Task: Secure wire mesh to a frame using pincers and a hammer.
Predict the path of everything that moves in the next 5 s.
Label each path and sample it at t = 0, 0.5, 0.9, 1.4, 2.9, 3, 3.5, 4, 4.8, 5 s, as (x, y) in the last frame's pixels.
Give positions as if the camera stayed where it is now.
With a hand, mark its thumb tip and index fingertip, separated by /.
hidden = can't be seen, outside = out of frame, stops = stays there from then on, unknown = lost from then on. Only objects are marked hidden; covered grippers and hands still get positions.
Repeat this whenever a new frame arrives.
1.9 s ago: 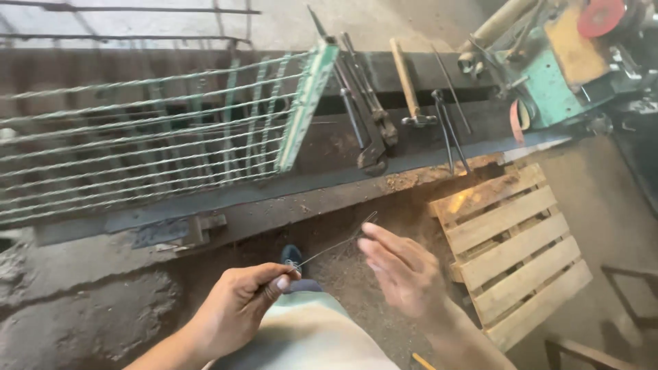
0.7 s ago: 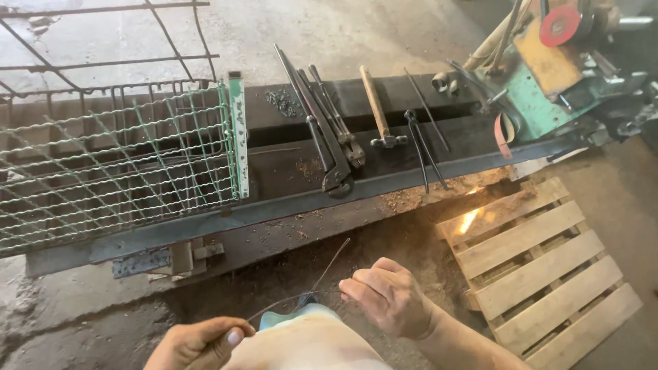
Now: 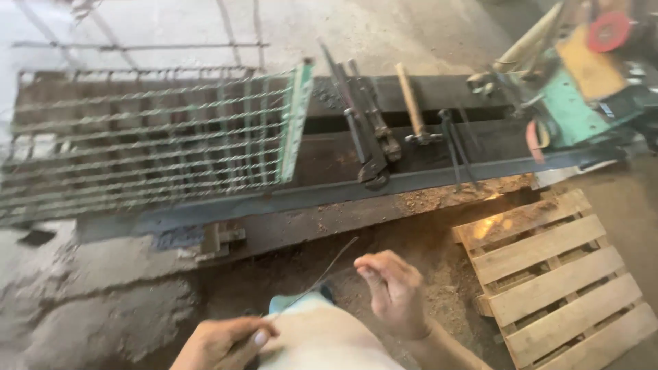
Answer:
long thin tie wire: (303, 295) (279, 305) (303, 302) (303, 293) (444, 147) (455, 146) (456, 164) (458, 162) (443, 178) (442, 182)
long-handled steel pincers: (455, 144) (455, 144) (455, 144) (455, 144) (476, 186) (471, 188) (461, 195) (458, 194) (444, 200) (443, 203)
left hand: (266, 331)/(272, 337) (269, 309)/(276, 310) (285, 312)/(291, 311) (286, 302)/(288, 299) (439, 160)/(437, 155) (451, 158)/(449, 153) (453, 167)/(453, 166) (449, 167)/(453, 175) (447, 181)/(439, 187) (440, 185)/(438, 189)
right hand: (362, 271)/(357, 264) (322, 286)/(317, 269) (318, 301)/(322, 304) (318, 286)/(321, 294) (472, 188)/(462, 181) (467, 188)/(457, 187) (459, 201)/(445, 191) (462, 199)/(450, 188) (459, 192)/(448, 185) (456, 193)/(448, 186)

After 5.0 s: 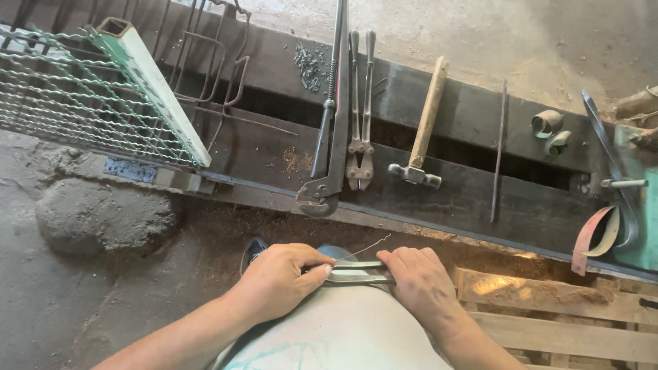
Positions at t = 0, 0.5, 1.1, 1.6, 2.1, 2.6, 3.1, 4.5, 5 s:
long thin tie wire: (339, 260) (325, 260) (311, 263) (312, 266) (314, 269) (320, 282) (319, 283) hidden (219, 247)
long-handled steel pincers: (365, 272) (365, 270) (366, 275) (368, 277) (370, 278) (376, 286) (378, 289) hidden (351, 261)
left hand: (325, 267)/(334, 265) (315, 267)/(321, 254) (295, 271)/(310, 263) (293, 276)/(306, 268) (296, 278)/(311, 272) (303, 289)/(316, 282) (304, 287)/(318, 286) unknown
right hand: (386, 270)/(381, 256) (408, 282)/(381, 256) (395, 288)/(382, 264) (401, 287)/(383, 263) (406, 292)/(382, 266) (406, 293)/(396, 288) (415, 300)/(406, 297) unknown

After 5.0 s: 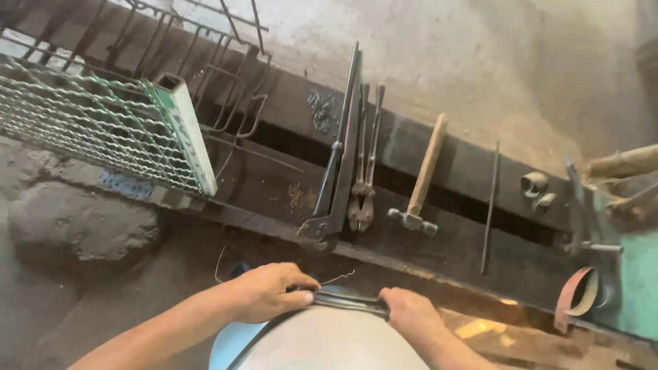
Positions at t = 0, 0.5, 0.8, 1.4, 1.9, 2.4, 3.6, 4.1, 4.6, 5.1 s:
long thin tie wire: (226, 280) (222, 266) hidden hidden hidden (199, 272) (289, 310) (299, 318) (315, 330) (409, 243)
long-handled steel pincers: (352, 302) (343, 307) (343, 309) (344, 308) (342, 304) (358, 304) (370, 320) (375, 310) (431, 319) (473, 329)
short piece of tie wire: hidden hidden hidden hidden hidden hidden hidden (363, 287) (436, 298) (441, 302)
left hand: (312, 294)/(318, 287) (308, 288)/(313, 301) (302, 285)/(308, 304) (295, 291)/(304, 305) (274, 295)/(288, 284) (275, 294)/(280, 292) (287, 313)/(291, 313) (277, 303)/(267, 316) (252, 292)/(261, 279) (332, 180)/(339, 176)
right hand: (381, 314)/(382, 303) (391, 320)/(383, 314) (393, 321)/(387, 317) (398, 320)/(385, 319) (382, 330)/(379, 326) (378, 333)/(368, 303) (386, 344)/(372, 317) (422, 337)/(400, 309) (443, 344)/(440, 329) (464, 351)/(466, 339)

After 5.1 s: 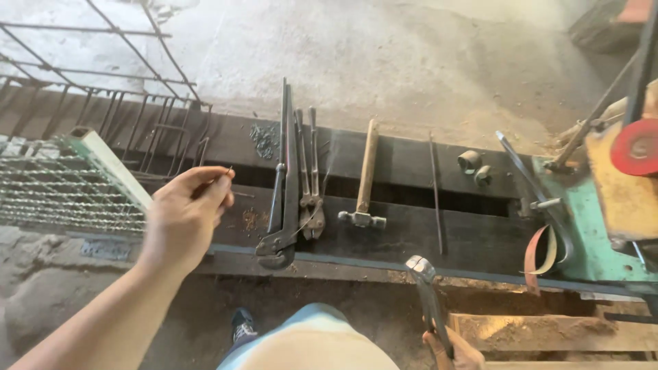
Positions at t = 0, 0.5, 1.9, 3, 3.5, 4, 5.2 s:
long thin tie wire: (298, 221) (296, 204) (328, 190) (328, 190) hidden hidden hidden
long-handled steel pincers: (432, 306) (403, 312) (370, 340) (402, 264) (398, 245) hidden hidden
short piece of tie wire: (401, 289) (408, 292) hidden hidden hidden outside outside
left hand: (225, 184)/(234, 180) (215, 174)/(205, 157) (317, 313)/(337, 317) (240, 293)/(248, 282) (205, 330)/(216, 322) outside outside
right hand: (427, 330)/(430, 319) (409, 341)/(404, 325) (376, 355)/(364, 345) (397, 298)/(385, 304) (381, 251)/(374, 262) unknown

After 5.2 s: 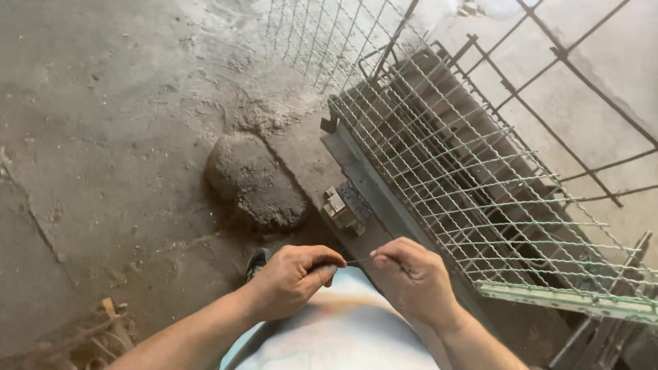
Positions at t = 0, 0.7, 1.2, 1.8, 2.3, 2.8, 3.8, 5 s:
short piece of tie wire: (357, 261) (248, 199) (246, 175) (212, 163) (172, 171) (177, 182) (177, 189) (198, 196)
left hand: (334, 268)/(345, 268) (239, 201)/(246, 209) (242, 180)/(249, 183) (202, 160)/(194, 177) (179, 171)/(169, 188) (177, 182)/(170, 200) (165, 180)/(162, 200) (187, 199)/(189, 219)
right hand: (377, 260)/(374, 259) (252, 192)/(263, 205) (252, 166)/(245, 191) (231, 169)/(221, 171) (178, 175)/(178, 163) (187, 190)/(188, 178) (196, 192)/(198, 185) (208, 193)/(206, 188)

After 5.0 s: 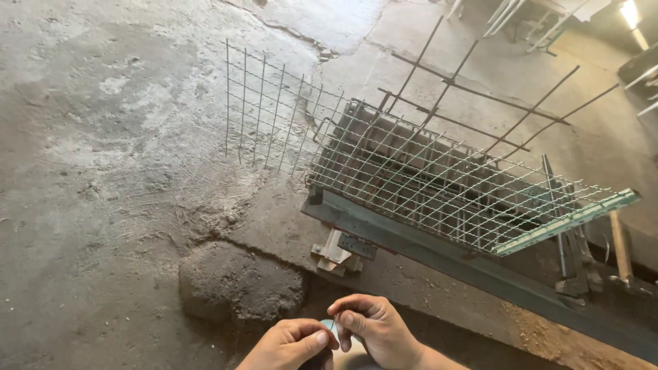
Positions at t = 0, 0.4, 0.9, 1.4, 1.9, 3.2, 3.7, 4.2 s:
short piece of tie wire: (333, 323) (352, 301) (396, 255) (385, 213) (372, 192) (377, 190) (376, 200) (373, 203)
left hand: (330, 332)/(339, 348) (342, 310)/(348, 318) (392, 266)/(397, 275) (381, 218)/(384, 232) (369, 192)/(370, 206) (375, 189)/(378, 197) (368, 202)/(371, 206) (369, 203)/(370, 210)
right hand: (342, 315)/(331, 313) (362, 296)/(354, 291) (398, 250)/(394, 252) (418, 252)/(409, 254) (423, 250)/(414, 252) (411, 245)/(403, 246) (386, 200)/(378, 206) (379, 201)/(376, 210)

